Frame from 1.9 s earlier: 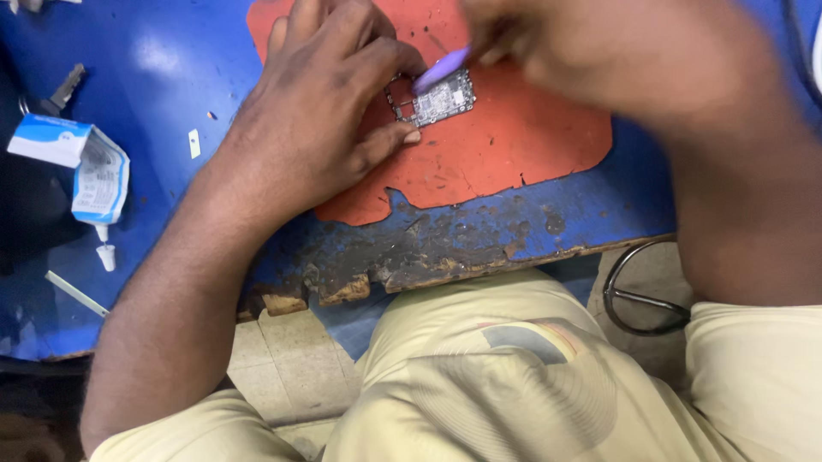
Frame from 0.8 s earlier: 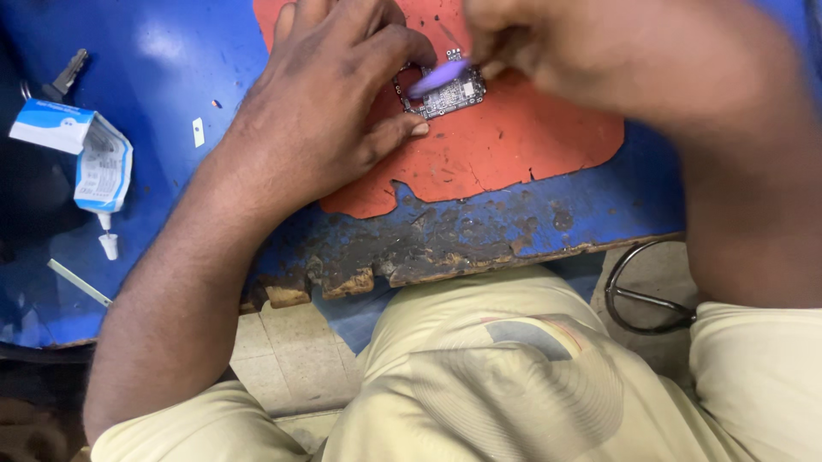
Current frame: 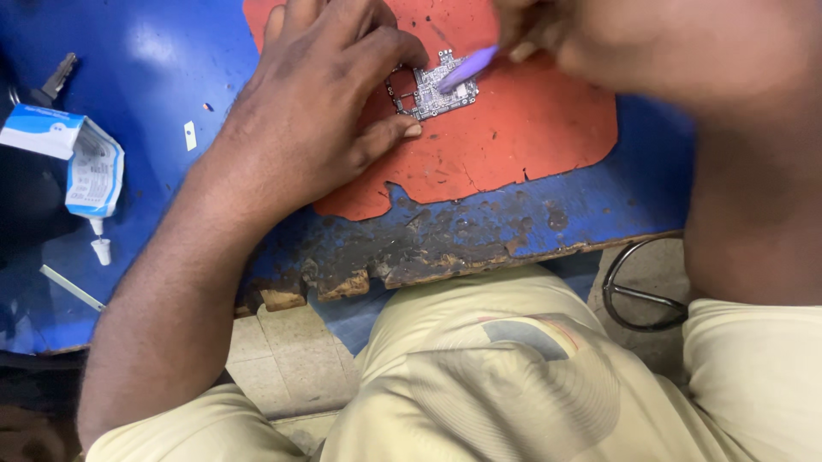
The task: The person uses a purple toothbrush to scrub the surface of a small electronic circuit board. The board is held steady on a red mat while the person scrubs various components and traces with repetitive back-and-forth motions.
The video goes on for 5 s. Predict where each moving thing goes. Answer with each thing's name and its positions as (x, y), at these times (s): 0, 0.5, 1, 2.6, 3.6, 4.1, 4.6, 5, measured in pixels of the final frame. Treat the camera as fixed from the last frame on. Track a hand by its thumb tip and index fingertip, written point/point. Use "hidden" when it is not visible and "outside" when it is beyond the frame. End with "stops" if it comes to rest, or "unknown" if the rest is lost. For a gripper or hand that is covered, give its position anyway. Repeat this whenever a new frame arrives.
purple toothbrush: (471, 67) (441, 87) (472, 76) hidden (459, 71) (454, 77) (447, 78) (441, 80)
left hand: (414, 138)/(414, 61) (416, 147)/(415, 65) (410, 143)/(409, 64) (370, 99)/(399, 72) (361, 97)/(397, 71) (363, 99)/(403, 67) stops
right hand: (544, 17)/(509, 26) (539, 73)/(503, 67) (561, 45)/(518, 49) unknown

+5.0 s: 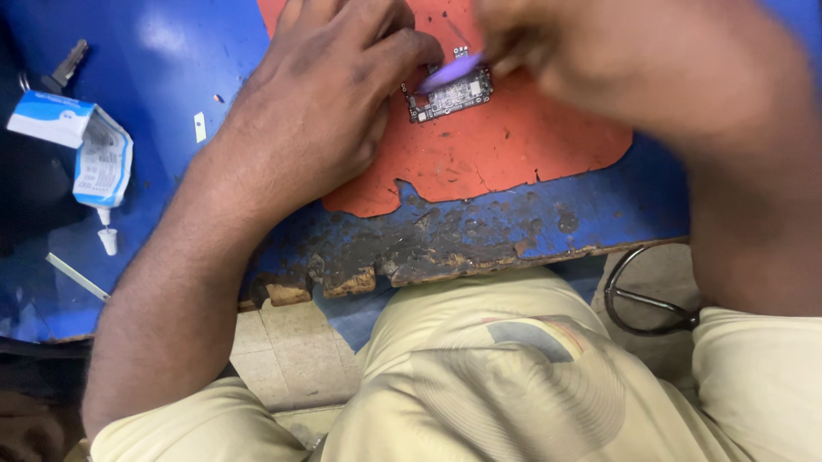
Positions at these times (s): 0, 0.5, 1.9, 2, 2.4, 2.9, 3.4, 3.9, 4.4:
purple toothbrush: (453, 72) (465, 69) (482, 61) (483, 61) (461, 84) (465, 89) (461, 87) (454, 91) (480, 56)
right hand: (556, 72)/(493, 67) (548, 27)/(523, 26) unknown

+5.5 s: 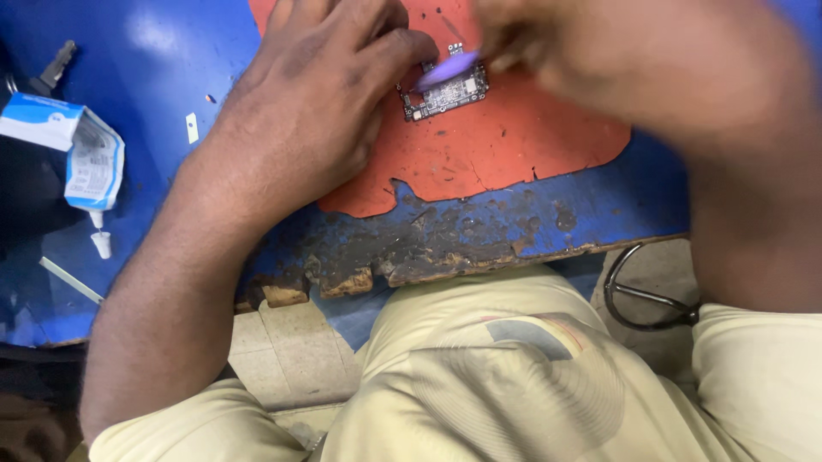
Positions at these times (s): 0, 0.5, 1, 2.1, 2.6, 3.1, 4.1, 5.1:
purple toothbrush: (451, 69) (437, 71) (467, 58) hidden (446, 80) (453, 68) hidden (456, 66)
right hand: (536, 63)/(480, 56) (517, 46)/(485, 43) (505, 29)/(483, 39) unknown

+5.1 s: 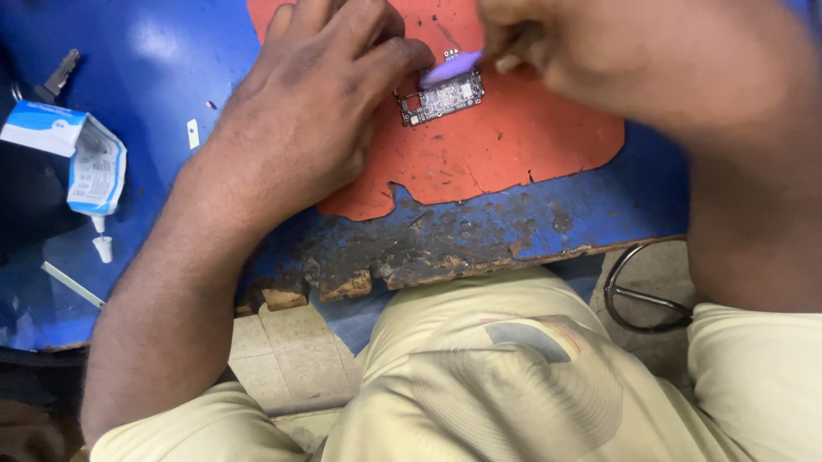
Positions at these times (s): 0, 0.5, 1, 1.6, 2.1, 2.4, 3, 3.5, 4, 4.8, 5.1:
purple toothbrush: (453, 68) (436, 76) (465, 59) (465, 64) (445, 70) (471, 58) (461, 73) (451, 73) (450, 75) (475, 65) (474, 65)
right hand: (519, 42)/(488, 44) (524, 60)/(490, 52) (532, 38)/(516, 43) (518, 32)/(500, 36) (527, 48)/(490, 46) (528, 23)/(506, 29) (532, 38)/(505, 39) (525, 49)/(495, 49) (510, 36)/(497, 44) (521, 33)/(503, 37) (517, 39)/(501, 38)

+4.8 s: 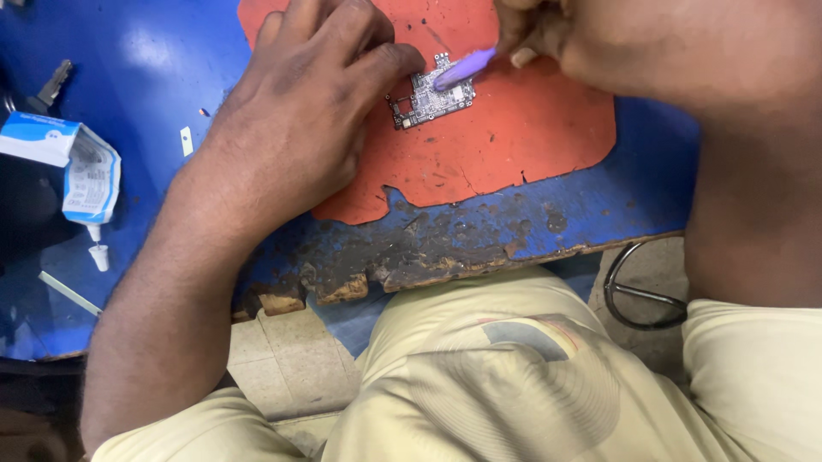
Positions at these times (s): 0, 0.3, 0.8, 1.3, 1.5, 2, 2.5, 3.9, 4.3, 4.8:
purple toothbrush: (467, 67) (466, 67) (440, 74) (458, 75) (416, 86) (438, 74) (422, 79) (423, 96) (428, 91) (477, 75)
right hand: (513, 34)/(495, 39) (509, 40)/(493, 39) (518, 47)/(495, 48) (521, 40)/(491, 44) (506, 62)/(472, 61) (502, 49)/(472, 47) (490, 62)/(464, 62) (511, 65)/(491, 65) (527, 67)/(500, 67) (547, 45)/(505, 50)

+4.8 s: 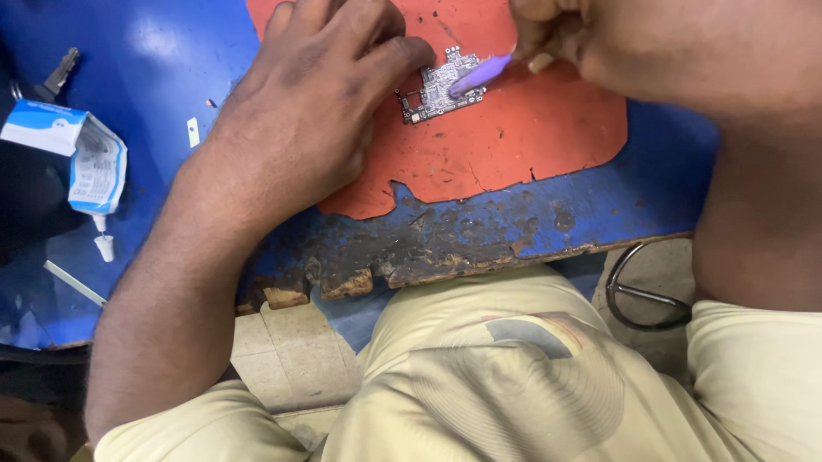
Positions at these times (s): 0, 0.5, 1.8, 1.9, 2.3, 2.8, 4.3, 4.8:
purple toothbrush: (483, 74) (438, 107) (462, 74) (430, 89) (440, 72) (470, 73) (429, 90) (465, 76)
right hand: (553, 45)/(512, 49) (533, 82)/(494, 77) (536, 61)/(502, 54) (535, 69)/(502, 62) (526, 37)/(500, 38) (531, 47)/(505, 41) (527, 67)/(493, 65) (523, 34)/(507, 44)

